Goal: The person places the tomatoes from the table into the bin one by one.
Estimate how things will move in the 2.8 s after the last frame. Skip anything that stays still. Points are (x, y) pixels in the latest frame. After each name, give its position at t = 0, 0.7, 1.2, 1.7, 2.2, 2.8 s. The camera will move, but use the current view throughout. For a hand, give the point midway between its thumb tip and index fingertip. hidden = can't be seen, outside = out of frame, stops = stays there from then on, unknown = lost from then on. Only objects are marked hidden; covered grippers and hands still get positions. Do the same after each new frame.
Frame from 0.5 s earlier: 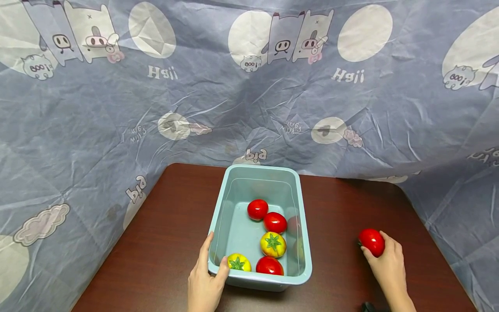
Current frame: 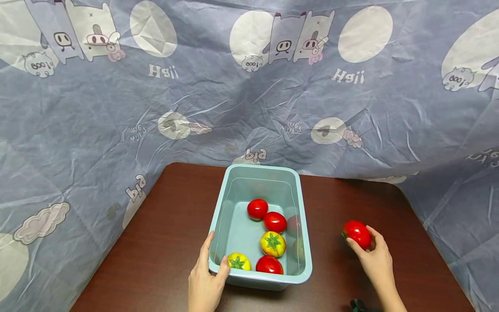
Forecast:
red tomato: (356, 236) (336, 215) (313, 210) (283, 222) (270, 237) (254, 255)
right hand: (365, 234) (347, 214) (323, 210) (289, 223) (275, 238) (277, 235)

